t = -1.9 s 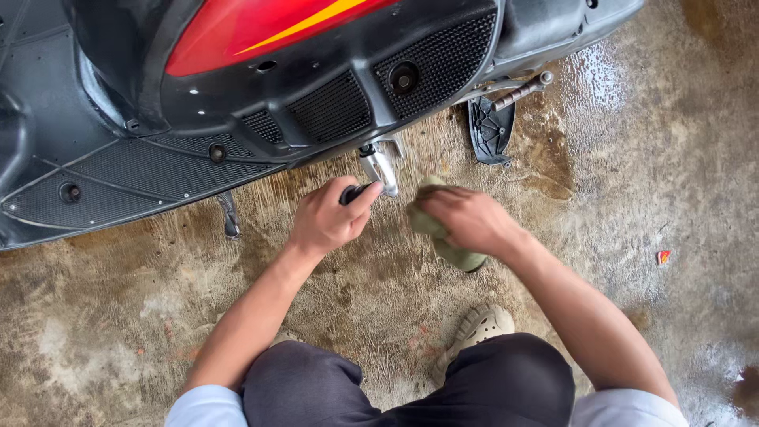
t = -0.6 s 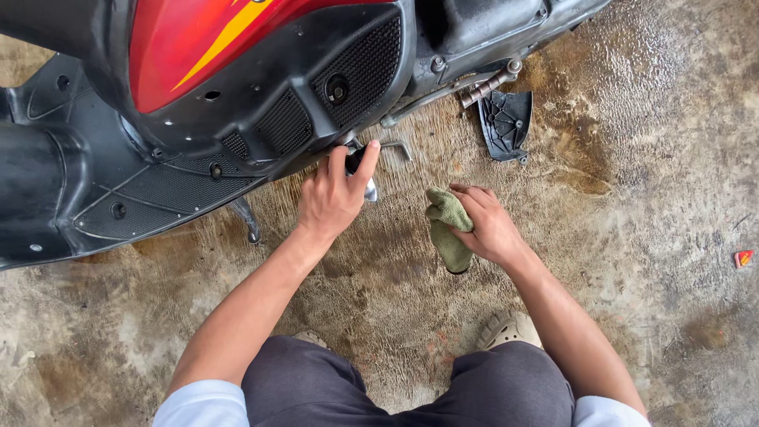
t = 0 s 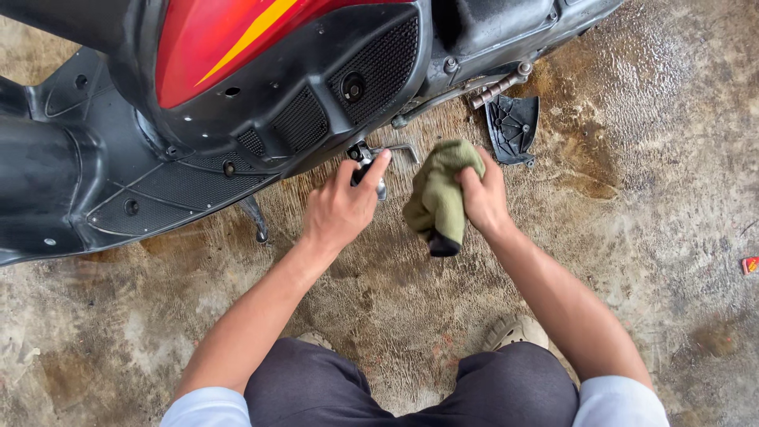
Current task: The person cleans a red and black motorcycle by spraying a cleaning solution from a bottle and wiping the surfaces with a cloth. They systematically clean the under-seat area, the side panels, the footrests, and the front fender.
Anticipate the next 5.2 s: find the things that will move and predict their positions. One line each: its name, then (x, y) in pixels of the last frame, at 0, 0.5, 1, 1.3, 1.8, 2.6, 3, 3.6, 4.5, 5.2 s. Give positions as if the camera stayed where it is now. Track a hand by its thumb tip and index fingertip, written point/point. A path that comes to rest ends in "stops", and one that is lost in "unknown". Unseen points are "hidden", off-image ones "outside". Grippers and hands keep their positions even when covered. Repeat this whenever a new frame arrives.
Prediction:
small black spray bottle: (361, 174) (366, 184) (367, 185) (368, 186) (358, 197) (365, 190) (366, 184) (409, 151) (396, 164) (375, 180)
olive green cloth: (441, 196) (408, 129) (426, 145) (429, 132) (409, 149) (394, 169) (430, 120) (471, 146) (453, 107) (446, 87)
left hand: (374, 181)/(385, 155) (381, 196)/(388, 166) (382, 197)/(385, 164) (378, 196)/(380, 159) (369, 200)/(368, 168) (376, 199)/(373, 166) (374, 190)/(368, 154) (412, 159)/(431, 131) (407, 179)/(419, 144) (388, 192)/(392, 151)
right hand: (461, 173)/(457, 157) (385, 163)/(371, 147) (420, 161)/(417, 152) (447, 117)/(464, 103) (420, 122)/(426, 114) (402, 164)/(399, 140) (405, 135)/(407, 118) (501, 143)/(504, 117) (443, 113)/(444, 94) (467, 66)/(474, 44)

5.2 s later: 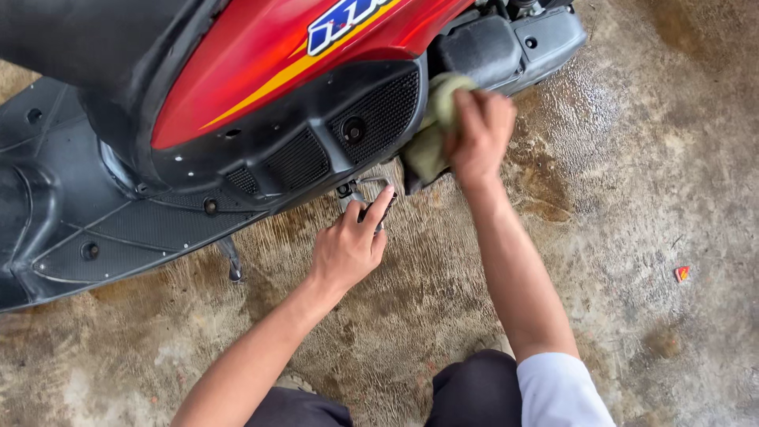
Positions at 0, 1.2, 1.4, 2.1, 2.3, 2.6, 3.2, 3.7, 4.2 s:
small black spray bottle: (370, 216) (452, 135) (467, 109) (440, 178) (446, 180) (440, 190) (431, 207) (458, 206) (685, 235)
olive green cloth: (434, 130) (557, 121) (565, 124) (514, 70) (498, 82) (547, 81) (519, 101) (535, 131) (673, 254)
left hand: (382, 227)/(387, 189) (466, 146)/(477, 92) (473, 122)/(480, 66) (449, 188)/(451, 139) (452, 189)/(455, 140) (448, 198)/(449, 149) (443, 215)/(444, 167) (475, 214)/(474, 157) (703, 247)/(709, 119)
right hand: (452, 113)/(459, 95) (611, 114)/(608, 107) (625, 117)/(623, 109) (497, 87)/(499, 57) (512, 86)/(511, 59) (566, 73)/(569, 54) (538, 97)/(547, 74) (556, 129)/(551, 102) (708, 303)/(650, 212)

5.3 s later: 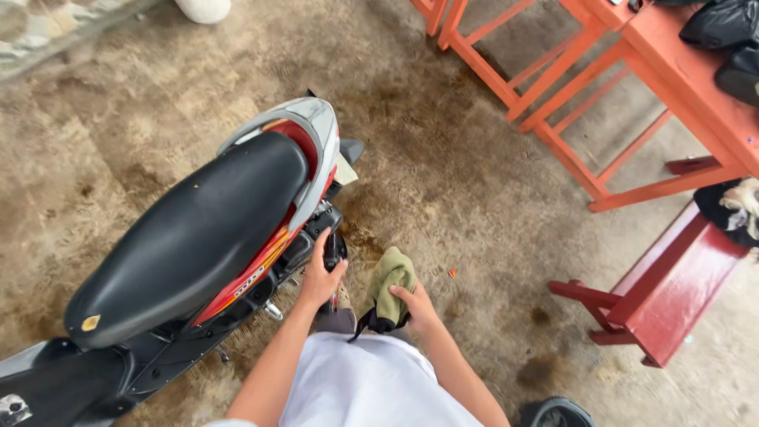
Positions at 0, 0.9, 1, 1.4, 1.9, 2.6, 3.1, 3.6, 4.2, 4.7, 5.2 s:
small black spray bottle: (331, 259) (410, 165) (410, 164) (372, 125) (348, 122) (373, 112) (375, 156) (371, 150) (391, 159) (388, 153) (387, 154)
olive green cloth: (390, 288) (473, 158) (467, 143) (428, 102) (359, 69) (336, 84) (328, 141) (320, 139) (355, 157) (359, 153) (335, 169)
left hand: (346, 264)/(329, 229) (418, 160)/(391, 138) (417, 156)/(387, 137) (380, 118)/(349, 107) (350, 116)/(325, 122) (370, 110)/(362, 127) (370, 155)/(373, 164) (367, 150)/(365, 158) (384, 159)/(388, 170) (382, 152)/(383, 162) (383, 151)/(384, 162)
right hand: (395, 287)/(398, 270) (482, 149)/(477, 144) (476, 133)/(471, 129) (435, 95)/(429, 89) (360, 68)/(348, 65) (338, 84)/(319, 88) (336, 138)/(331, 137) (323, 137)/(318, 137) (357, 157)/(353, 156) (359, 161)/(356, 162) (342, 169)/(340, 170)

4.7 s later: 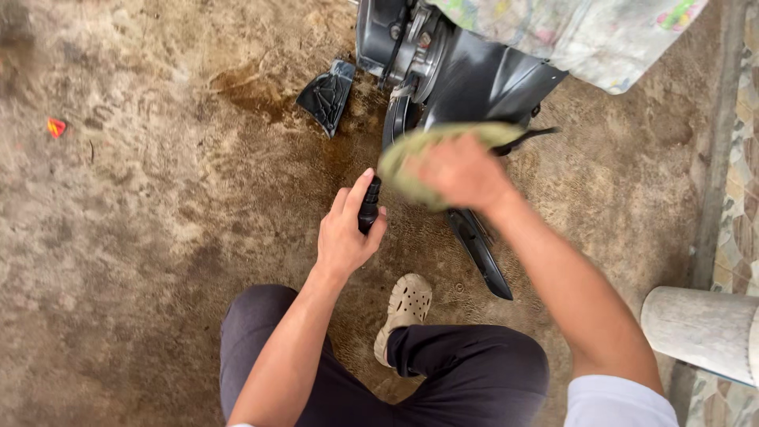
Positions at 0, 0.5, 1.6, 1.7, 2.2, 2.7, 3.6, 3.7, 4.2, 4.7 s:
small black spray bottle: (368, 209) (368, 206) (384, 218) (384, 216) (377, 210) (372, 210) (362, 214) (363, 215) (394, 213) (514, 196)
olive green cloth: (436, 160) (476, 58) (443, 190) (469, 153) (487, 114) (509, 91) (520, 93) (491, 105) (431, 195) (519, 255)
left hand: (381, 208)/(366, 166) (381, 212)/(366, 168) (396, 223)/(388, 181) (397, 223)/(388, 180) (390, 215)/(378, 173) (385, 214)/(372, 171) (378, 218)/(363, 173) (379, 217)/(364, 172) (410, 217)/(398, 173) (515, 195)/(533, 154)
right hand: (426, 137)/(433, 127) (454, 90)/(464, 67) (459, 189)/(450, 182) (480, 174)/(481, 148) (493, 133)/(497, 130) (503, 109)/(510, 106) (509, 109)/(524, 97) (477, 131)/(493, 113) (438, 209)/(426, 195) (530, 269)/(519, 235)

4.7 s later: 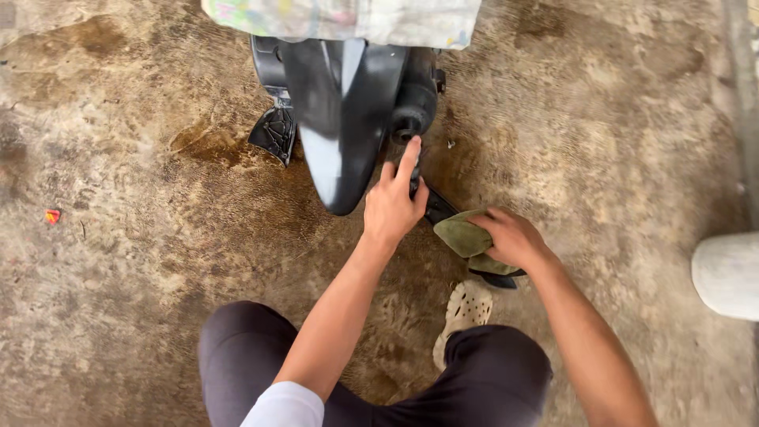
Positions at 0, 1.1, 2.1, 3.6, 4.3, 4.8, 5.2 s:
small black spray bottle: (413, 183) (431, 170) (433, 175) (412, 172) (426, 153) (425, 162) (396, 194)
olive green cloth: (474, 241) (429, 129) (406, 115) (441, 112) (442, 133) (468, 100) (414, 91)
left hand: (418, 181)/(412, 136) (440, 179)/(450, 139) (443, 185)/(442, 138) (420, 177)/(406, 129) (431, 164)/(440, 121) (427, 176)/(446, 134) (409, 213)/(425, 172)
right hand: (490, 252)/(470, 219) (443, 157)/(436, 130) (422, 138)/(404, 109) (440, 131)/(462, 106) (434, 145)/(439, 127) (464, 97)/(478, 78) (418, 109)/(416, 82)

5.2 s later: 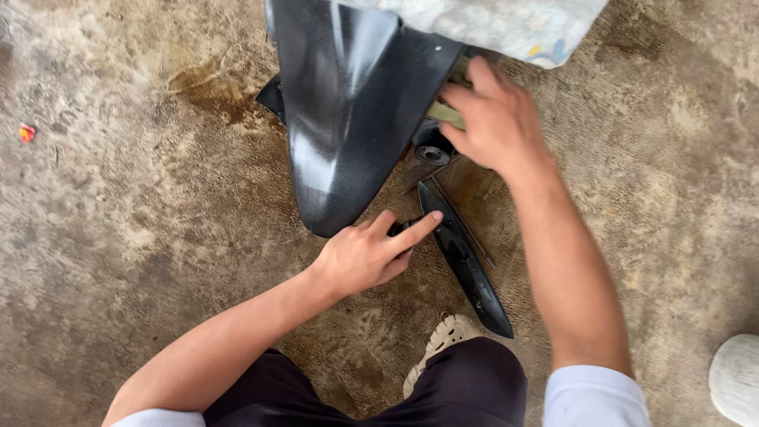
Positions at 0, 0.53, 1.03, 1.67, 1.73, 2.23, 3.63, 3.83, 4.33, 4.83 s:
small black spray bottle: (396, 232) (400, 225) (396, 228) (389, 243) (388, 241) (396, 242) (422, 233) (427, 227) (420, 235) (395, 263)
olive green cloth: (455, 100) (479, 137) (477, 154) (476, 146) (470, 157) (486, 122) (451, 196) (442, 225) (467, 187) (456, 189)
left hand: (407, 257)/(440, 219) (415, 242)/(424, 195) (411, 240)/(424, 199) (407, 259)/(422, 221) (407, 260)/(422, 222) (415, 260)/(431, 223) (431, 200)/(427, 207) (430, 188)/(433, 196) (430, 196)/(432, 208) (412, 239)/(409, 216)
right hand: (455, 124)/(462, 89) (471, 121)/(480, 92) (439, 125)/(433, 102) (450, 111)/(444, 85) (448, 128)/(436, 104) (415, 136)/(416, 137) (449, 206)/(462, 192) (448, 215)/(459, 196) (472, 183)/(478, 176) (453, 146)/(436, 140)

